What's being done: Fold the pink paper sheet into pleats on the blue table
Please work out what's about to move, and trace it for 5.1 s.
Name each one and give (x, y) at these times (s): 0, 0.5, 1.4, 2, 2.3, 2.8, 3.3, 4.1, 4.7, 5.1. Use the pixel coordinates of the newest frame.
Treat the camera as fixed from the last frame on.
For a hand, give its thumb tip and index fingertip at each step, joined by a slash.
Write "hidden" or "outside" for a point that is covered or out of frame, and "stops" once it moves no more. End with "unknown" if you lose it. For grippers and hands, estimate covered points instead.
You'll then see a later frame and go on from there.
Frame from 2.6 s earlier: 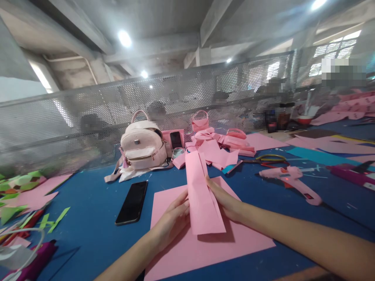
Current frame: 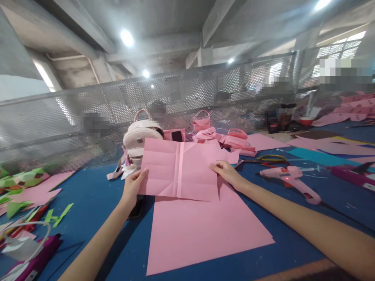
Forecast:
creased pink paper sheet: (180, 170) (178, 170) (182, 183) (196, 212) (195, 205) (195, 190) (194, 197) (196, 205) (198, 210) (197, 223)
left hand: (146, 169)/(148, 170) (144, 167)/(146, 167) (151, 172)/(152, 172) (165, 184)/(166, 185) (156, 174)/(158, 168) (161, 179)/(163, 179) (162, 180)/(163, 182) (167, 183)/(166, 186) (173, 187)/(166, 192) (174, 198)/(165, 198)
right hand: (206, 165)/(213, 171) (206, 165)/(213, 171) (217, 152)/(212, 160) (203, 177)/(202, 178) (203, 174)/(207, 175) (208, 164)/(212, 169) (204, 172)/(206, 173) (203, 179)/(204, 180) (203, 175)/(197, 174) (196, 205)/(188, 201)

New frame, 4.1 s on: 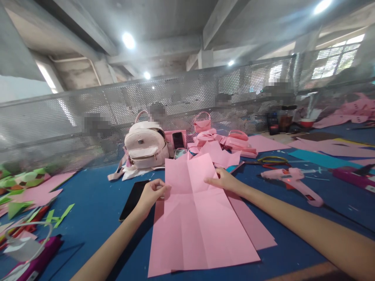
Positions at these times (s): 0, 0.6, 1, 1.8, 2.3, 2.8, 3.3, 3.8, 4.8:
creased pink paper sheet: (197, 207) (199, 211) (198, 225) (197, 231) (197, 231) (199, 224) (200, 224) (200, 225) (201, 221)
left hand: (168, 184)/(167, 188) (174, 188)/(167, 193) (175, 200)/(166, 199) (181, 201)/(175, 202) (181, 197)/(173, 200) (181, 197)/(171, 200) (182, 198)/(177, 205) (184, 199)/(181, 207) (182, 196)/(181, 193)
right hand: (204, 181)/(205, 182) (204, 176)/(199, 175) (197, 206)/(189, 202) (196, 217)/(187, 212) (197, 215)/(187, 211) (202, 187)/(200, 172) (204, 179)/(206, 181) (197, 174)/(200, 180) (188, 170)/(187, 175)

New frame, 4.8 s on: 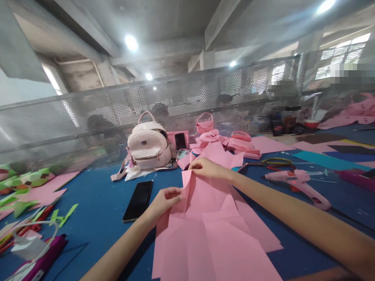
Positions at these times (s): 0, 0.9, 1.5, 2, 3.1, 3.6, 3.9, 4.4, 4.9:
creased pink paper sheet: (205, 223) (204, 217) (206, 231) (204, 233) (190, 200) (189, 205) (189, 208) (190, 209) (192, 213)
left hand: (186, 197)/(185, 194) (183, 195)/(182, 201) (182, 203)/(181, 204) (177, 204)/(180, 201) (164, 178)/(175, 183) (168, 183)/(173, 185) unknown
right hand: (192, 171)/(191, 176) (193, 166)/(194, 168) (188, 194)/(190, 194) (190, 190)/(194, 193) (197, 161)/(206, 163) (198, 160)/(205, 164) (193, 161)/(200, 166) (196, 162)/(200, 167) (201, 168)/(198, 171)

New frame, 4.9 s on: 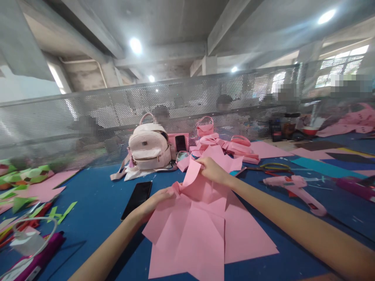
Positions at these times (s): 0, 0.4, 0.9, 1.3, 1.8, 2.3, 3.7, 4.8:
creased pink paper sheet: (190, 214) (191, 215) (190, 215) (189, 217) (189, 220) (193, 223) (197, 222) (202, 218)
left hand: (175, 191)/(184, 186) (176, 191)/(184, 187) (175, 187)/(178, 189) (177, 191)/(177, 194) (173, 189)/(173, 190) (176, 191)/(175, 195) (183, 200)/(187, 193) (195, 234)/(199, 216)
right hand: (201, 170)/(197, 172) (201, 172)/(199, 173) (190, 168)/(202, 171) (188, 171)/(199, 174) (188, 176)/(196, 177) (187, 178)/(191, 177) (201, 196)/(199, 194) (201, 199)/(197, 199)

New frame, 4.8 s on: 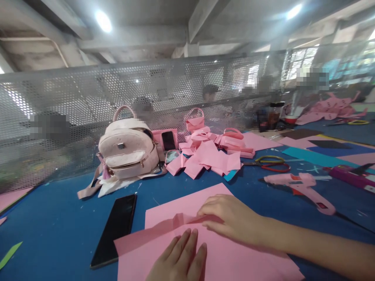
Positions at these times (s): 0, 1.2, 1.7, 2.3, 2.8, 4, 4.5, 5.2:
creased pink paper sheet: (208, 250) (202, 260) (202, 265) (204, 268) (209, 271) (202, 262) (210, 262) (190, 261)
left hand: (200, 275)/(203, 245) (189, 216)/(191, 223) (196, 217)/(198, 222) (197, 217)/(198, 221) (211, 226)/(206, 239) (198, 211)/(192, 213) (190, 210)/(190, 218) (176, 217)/(185, 215)
right hand: (204, 223)/(198, 221) (208, 211)/(198, 215) (209, 210)/(199, 216) (207, 211)/(198, 215) (210, 214)/(201, 217) (203, 207)/(196, 208) (195, 226)/(191, 210) (197, 219)/(204, 215)

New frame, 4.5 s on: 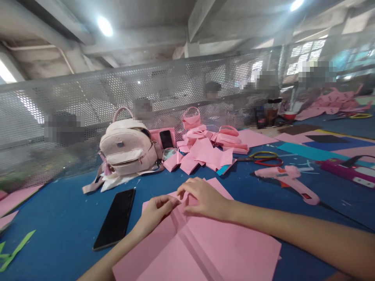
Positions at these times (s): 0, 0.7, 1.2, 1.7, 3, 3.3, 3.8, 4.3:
creased pink paper sheet: (193, 242) (175, 241) (183, 235) (184, 238) (184, 238) (190, 237) (181, 238) (181, 243)
left hand: (178, 198)/(179, 207) (164, 204)/(174, 203) (196, 245)/(192, 216) (196, 249)/(193, 216) (193, 244)/(193, 218) (186, 234)/(190, 227) (179, 199)/(185, 198) (184, 205)/(185, 208)
right hand: (183, 213)/(179, 199) (186, 207)/(191, 204) (192, 202)/(193, 202) (191, 202)/(195, 204) (193, 204)/(189, 205) (194, 203)/(193, 206) (200, 202)/(193, 202) (212, 204)/(210, 208)

